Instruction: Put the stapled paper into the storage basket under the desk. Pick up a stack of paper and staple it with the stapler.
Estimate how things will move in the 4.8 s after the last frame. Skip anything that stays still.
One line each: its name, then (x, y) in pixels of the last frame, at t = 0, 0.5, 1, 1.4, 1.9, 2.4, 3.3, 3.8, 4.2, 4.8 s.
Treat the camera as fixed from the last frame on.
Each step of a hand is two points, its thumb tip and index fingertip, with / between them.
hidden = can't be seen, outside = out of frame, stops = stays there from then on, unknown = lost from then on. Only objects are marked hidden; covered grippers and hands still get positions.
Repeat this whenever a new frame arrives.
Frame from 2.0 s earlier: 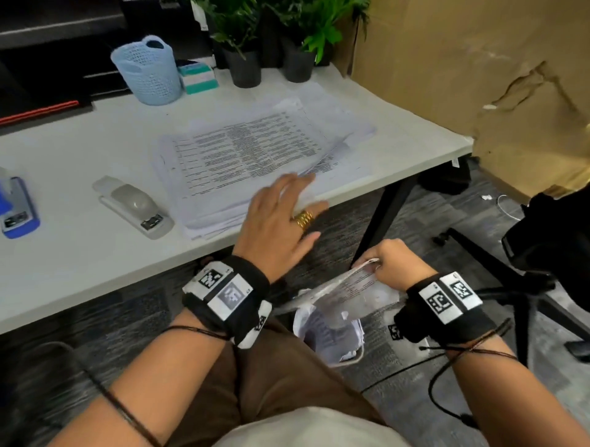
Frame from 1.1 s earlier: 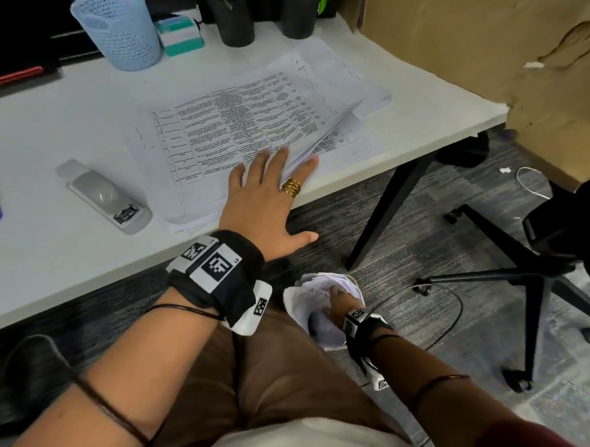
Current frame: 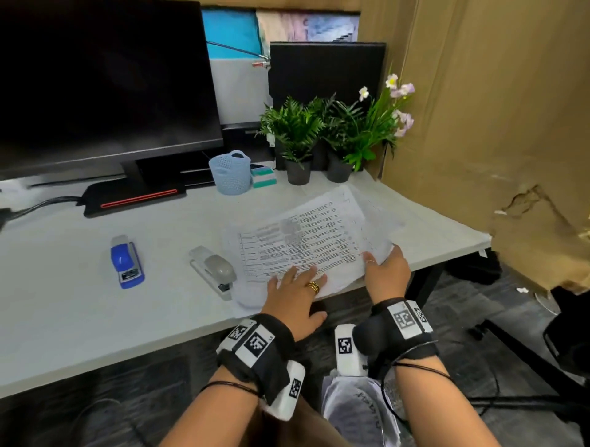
grey stapler: (214, 271) (214, 271) (214, 271) (214, 271) (214, 271) (214, 276) (232, 266) (241, 263) (234, 227) (224, 247)
printed paper stack: (297, 240) (297, 220) (245, 209) (166, 245) (112, 324) (122, 364) (152, 359) (168, 341) (170, 354) (173, 360)
left hand: (327, 309)/(325, 272) (278, 192)/(212, 115) (88, 110)/(71, 87) outside (21, 225)/(22, 266) (125, 274)/(111, 269) (181, 293)/(162, 254) (165, 281)/(156, 281) (179, 284)/(162, 295) (189, 285)/(174, 288)
right hand: (369, 252)/(386, 241) (368, 203)/(369, 193) (327, 179)/(341, 162) (202, 218)/(193, 182) (199, 250)/(232, 248) (206, 255)/(217, 258) (206, 265)/(208, 255) (218, 250)/(223, 247) (229, 186)/(231, 190) (210, 200)/(212, 220)

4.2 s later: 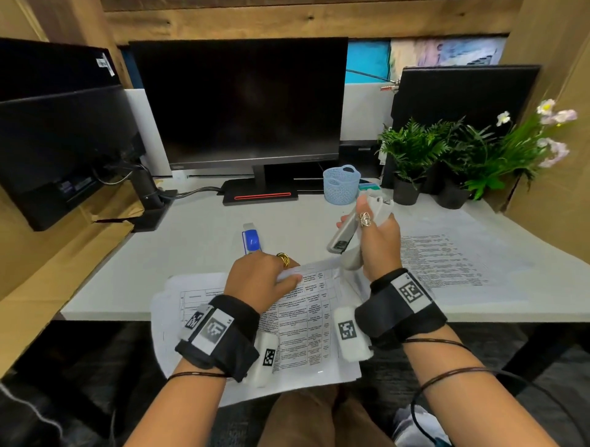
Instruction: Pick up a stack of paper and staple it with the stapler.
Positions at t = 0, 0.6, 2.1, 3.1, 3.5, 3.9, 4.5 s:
grey stapler: (358, 230) (346, 246) (318, 256) (322, 259) stops
printed paper stack: (272, 330) (273, 335) (255, 344) (300, 322) (319, 313) (388, 354) (486, 404)
left hand: (302, 270)/(285, 276) (312, 272)/(296, 272) (280, 282)/(263, 289) (311, 272)/(315, 263) (322, 268)/(329, 260) (394, 306)/(399, 304) (465, 325)/(460, 286)
right hand: (360, 194)/(358, 198) (340, 204)/(337, 221) (308, 244)/(325, 249) (344, 272)/(343, 268) (356, 273)/(352, 265) (410, 327)/(405, 298) (545, 400)/(507, 377)

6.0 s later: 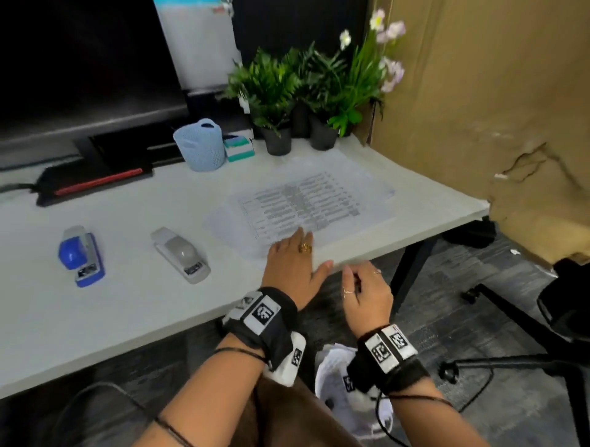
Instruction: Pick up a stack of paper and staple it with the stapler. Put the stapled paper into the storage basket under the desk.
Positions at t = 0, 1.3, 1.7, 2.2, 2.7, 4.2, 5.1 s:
grey stapler: (181, 254) (181, 254) (181, 254) (181, 254) (172, 251) (195, 238) (189, 232)
printed paper stack: (300, 205) (291, 156) (157, 235) (101, 366) (76, 391) (134, 404) (123, 398)
left hand: (331, 257)/(313, 227) (262, 250)/(259, 219) (169, 232)/(98, 156) (62, 254)/(50, 280) (54, 264)/(36, 297) (161, 282)/(148, 288) (140, 283)/(134, 293)
right hand: (348, 268)/(346, 276) (355, 196)/(352, 182) (250, 231)/(238, 217) (198, 202)/(209, 226) (163, 250)/(184, 246) (180, 203)/(180, 221) (177, 188)/(170, 212)

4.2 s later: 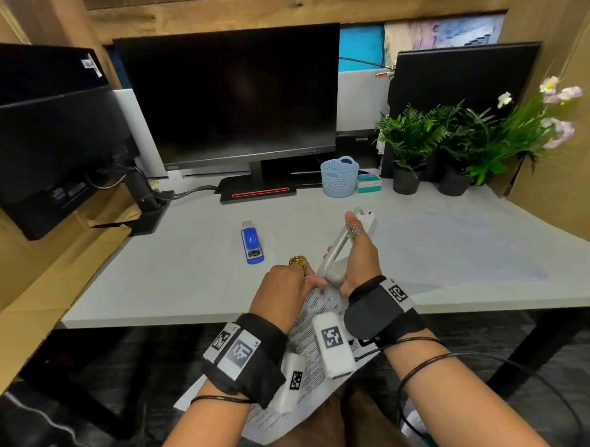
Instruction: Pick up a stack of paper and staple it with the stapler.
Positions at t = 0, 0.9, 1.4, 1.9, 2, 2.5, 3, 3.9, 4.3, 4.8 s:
grey stapler: (345, 249) (337, 243) (323, 258) (316, 252) stops
printed paper stack: (295, 359) (290, 349) (272, 350) (277, 320) (281, 308) (314, 305) (475, 362) (447, 415) (463, 423) (463, 423)
left hand: (327, 274)/(310, 277) (311, 270)/(300, 278) (287, 270)/(285, 264) (274, 259)/(282, 255) (279, 263)/(283, 263) (304, 262)/(308, 266) (429, 302)/(427, 287) (460, 308)/(460, 279) (463, 308)/(459, 275) (457, 304)/(444, 277)
right hand: (345, 218)/(338, 232) (346, 207)/(331, 225) (321, 236)/(332, 256) (302, 263)/(295, 252) (309, 259)/(301, 257) (327, 288)/(324, 236) (519, 355)/(500, 361) (460, 423)/(454, 409) (447, 364)/(454, 369) (473, 271)/(508, 272)

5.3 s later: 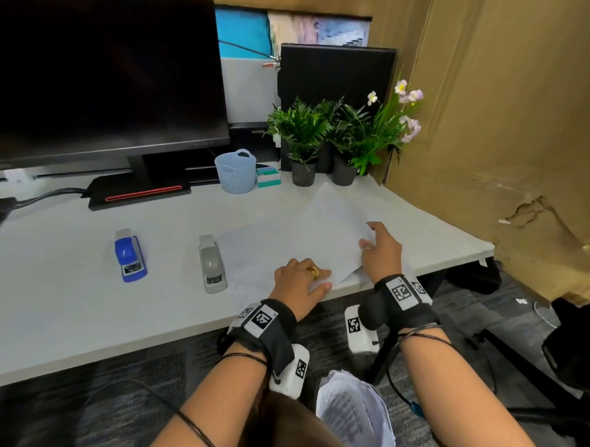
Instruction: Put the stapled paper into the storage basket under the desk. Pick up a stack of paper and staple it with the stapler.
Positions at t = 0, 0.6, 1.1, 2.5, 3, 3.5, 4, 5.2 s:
grey stapler: (212, 264) (212, 264) (212, 264) (234, 240) (225, 246) (241, 248) (217, 248) (233, 264)
blank paper stack: (309, 241) (245, 215) (177, 361) (174, 372) (154, 371) (173, 392) (177, 399) (173, 329)
left hand: (330, 279)/(331, 267) (232, 237)/(194, 173) (149, 287)/(125, 264) (185, 272)/(172, 292) (199, 277)/(183, 298) (203, 282)/(191, 300) (192, 284)/(178, 306) (174, 293)/(172, 283)
right hand: (373, 245)/(369, 225) (334, 211)/(338, 197) (211, 230)/(229, 256) (222, 207)/(229, 202) (204, 211)/(200, 221) (240, 211)/(222, 233) (191, 211)/(200, 228) (217, 283)/(207, 283)

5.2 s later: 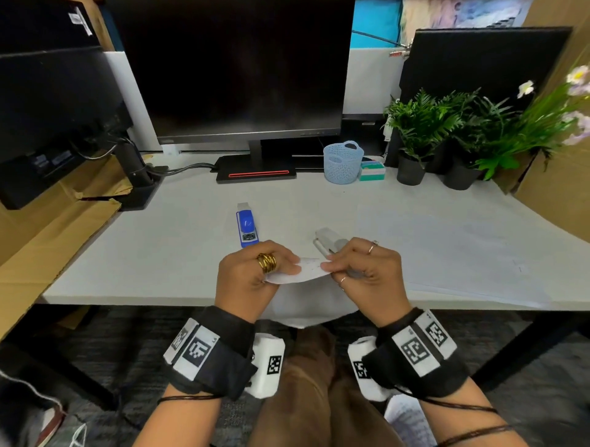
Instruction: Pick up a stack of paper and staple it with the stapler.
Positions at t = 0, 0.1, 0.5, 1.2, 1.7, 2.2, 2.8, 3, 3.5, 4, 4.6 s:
blank paper stack: (306, 297) (309, 305) (341, 324) (466, 425) (477, 434) (430, 422) (445, 430) (437, 431) (420, 422) (461, 416) (461, 416)
blank paper stack: (452, 258) (452, 258) (452, 258) (452, 258) (452, 258) (452, 258) (452, 258) (452, 258) (452, 258) (452, 258) (452, 222)
left hand: (296, 266)/(298, 257) (302, 268)/(300, 260) (340, 287)/(343, 281) (465, 304)/(470, 275) (467, 304)/(469, 273) (466, 304)/(470, 271) (466, 304)/(470, 271) (467, 303)/(470, 271) (467, 303)/(469, 270) (470, 305)/(465, 276) (399, 258)/(402, 254)
right hand: (330, 265)/(323, 264) (331, 263)/(328, 265) (365, 299)/(343, 286) (492, 382)/(471, 380) (497, 379)/(467, 377) (455, 406)/(415, 385) (480, 420)/(483, 412) (478, 424)/(481, 421) (412, 408)/(427, 407) (503, 299)/(496, 328) (525, 248)/(518, 244)

